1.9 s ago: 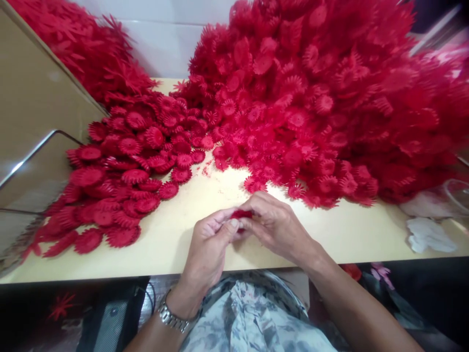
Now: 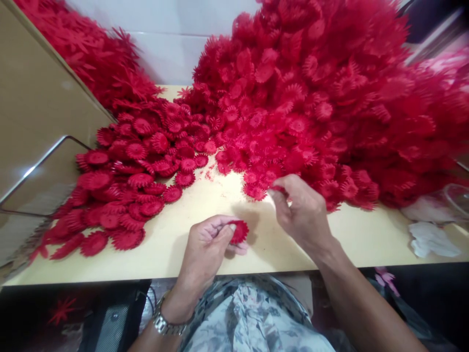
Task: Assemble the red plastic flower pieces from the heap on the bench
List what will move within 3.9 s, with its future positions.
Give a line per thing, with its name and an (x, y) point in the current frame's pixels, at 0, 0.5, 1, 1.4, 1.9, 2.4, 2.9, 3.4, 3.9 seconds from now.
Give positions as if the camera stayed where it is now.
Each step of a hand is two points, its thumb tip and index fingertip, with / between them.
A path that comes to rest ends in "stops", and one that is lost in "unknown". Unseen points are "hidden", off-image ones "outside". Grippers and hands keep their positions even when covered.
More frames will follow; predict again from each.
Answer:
stack of red plastic petals: (238, 232) (245, 224) (240, 232) (243, 220) (241, 229) (235, 225) (242, 229) (240, 230) (237, 232)
left hand: (242, 224)/(243, 222) (253, 228)/(254, 219) (246, 226)/(244, 224) (244, 222)/(247, 217) (246, 228)/(250, 225) (244, 223)/(244, 219) (246, 226)/(255, 222) (246, 230)/(250, 238) (240, 228)/(243, 235)
right hand: (270, 195)/(263, 193) (243, 224)/(243, 225) (272, 201)/(256, 200) (243, 222)/(240, 217) (252, 217)/(243, 223) (248, 214)/(245, 202) (246, 220)/(241, 227) (249, 221)/(245, 229) (287, 190)/(271, 184)

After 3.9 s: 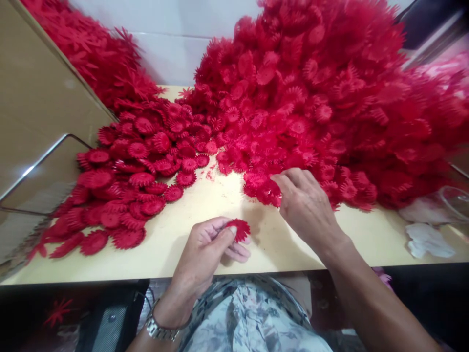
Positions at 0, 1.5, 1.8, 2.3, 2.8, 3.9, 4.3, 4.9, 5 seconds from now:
stack of red plastic petals: (239, 231) (239, 233) (240, 226) (249, 234) (237, 226) (235, 228) (234, 230) (232, 236) (234, 231)
red plastic petal piece: hidden hidden hidden hidden hidden hidden hidden (272, 197) (260, 205)
left hand: (242, 227)/(245, 234) (246, 228)/(245, 234) (243, 218)/(249, 222) (254, 238)/(264, 240) (239, 224)/(240, 228) (240, 229)/(237, 235) (241, 222)/(234, 241) (232, 228)/(232, 246) (234, 226)/(235, 235)
right hand: (288, 190)/(273, 185) (282, 190)/(274, 181) (245, 223)/(246, 212) (251, 233)/(254, 233) (246, 226)/(244, 236) (283, 189)/(278, 178) (250, 223)/(244, 223) (270, 202)/(268, 211) (266, 205)/(264, 213)

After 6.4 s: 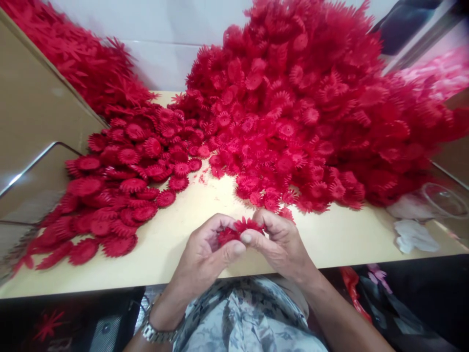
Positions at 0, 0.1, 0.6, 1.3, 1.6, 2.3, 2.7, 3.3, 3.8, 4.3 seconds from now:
stack of red plastic petals: (227, 237) (225, 240) (206, 236) (208, 234) (219, 237) hidden hidden hidden hidden hidden
red plastic petal piece: (248, 229) (250, 233) (227, 222) (241, 225) (242, 229) hidden hidden hidden hidden hidden
round red plastic flower head: (182, 169) (182, 169) (182, 169) (182, 169) (182, 169) (182, 169) (182, 169) (182, 169) (181, 170) (204, 204)
left hand: (243, 240)/(240, 235) (244, 241)/(240, 241) (224, 233)/(223, 241) (224, 232)/(225, 233) (234, 239)/(234, 235) (234, 175)/(237, 156) (216, 211)/(224, 213) (172, 233)/(184, 229) (166, 235)/(179, 233) (196, 205)/(202, 208)
right hand: (240, 234)/(261, 243) (240, 238)/(261, 244) (278, 195)/(276, 205) (238, 226)/(246, 234) (236, 230)/(255, 240) (280, 190)/(279, 176) (260, 209)/(251, 202) (184, 174)/(188, 175) (180, 175)/(180, 172) (207, 199)/(202, 206)

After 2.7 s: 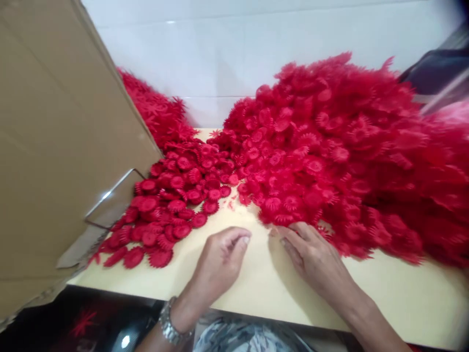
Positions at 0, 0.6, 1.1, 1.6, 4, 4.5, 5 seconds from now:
round red plastic flower head: (215, 195) (215, 195) (215, 195) (236, 230) outside outside hidden
left hand: (246, 238)/(253, 241) (206, 252)/(215, 251) (202, 254)/(211, 254) (231, 231)/(234, 234) unknown
right hand: (287, 242)/(278, 233) (219, 199)/(221, 200) (214, 199)/(214, 196) (242, 229)/(236, 233) outside outside outside

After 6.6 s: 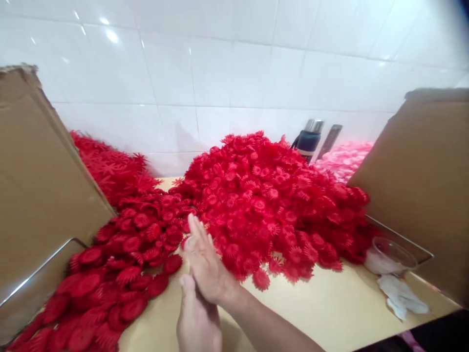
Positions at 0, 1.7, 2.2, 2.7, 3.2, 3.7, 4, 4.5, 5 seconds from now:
round red plastic flower head: hidden hidden hidden hidden (202, 293) (221, 296) (216, 306) (222, 316) (237, 313)
right hand: (184, 246)/(185, 224) (178, 258)/(182, 224) (178, 268)/(186, 227) (179, 295)/(177, 249) (201, 254)/(192, 253) (222, 282)/(222, 295) (229, 286)/(230, 293) (249, 302)/(243, 301) (238, 310)/(243, 311)

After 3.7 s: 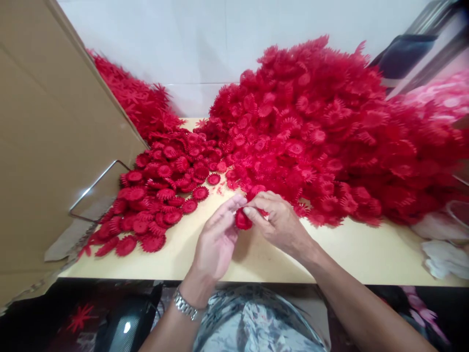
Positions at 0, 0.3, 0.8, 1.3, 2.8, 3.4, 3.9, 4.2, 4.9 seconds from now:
round red plastic flower head: (243, 218) (238, 224) (244, 232) (257, 232) (243, 223) (250, 231) (242, 222) (246, 228) (244, 223)
left hand: (233, 208)/(240, 196) (247, 225)/(248, 209) (254, 224)/(252, 225) (260, 218)/(261, 238) (252, 223)/(250, 211) (249, 227)/(251, 213) (242, 220)/(244, 210) (247, 227)/(246, 212) (247, 226)/(248, 211)
right hand: (245, 208)/(244, 218) (252, 212)/(251, 219) (271, 226)/(264, 225) (259, 230)/(264, 232) (280, 179)/(273, 176) (253, 222)/(255, 230) (263, 197)/(263, 198) (246, 222)/(247, 231) (246, 226)/(244, 229)

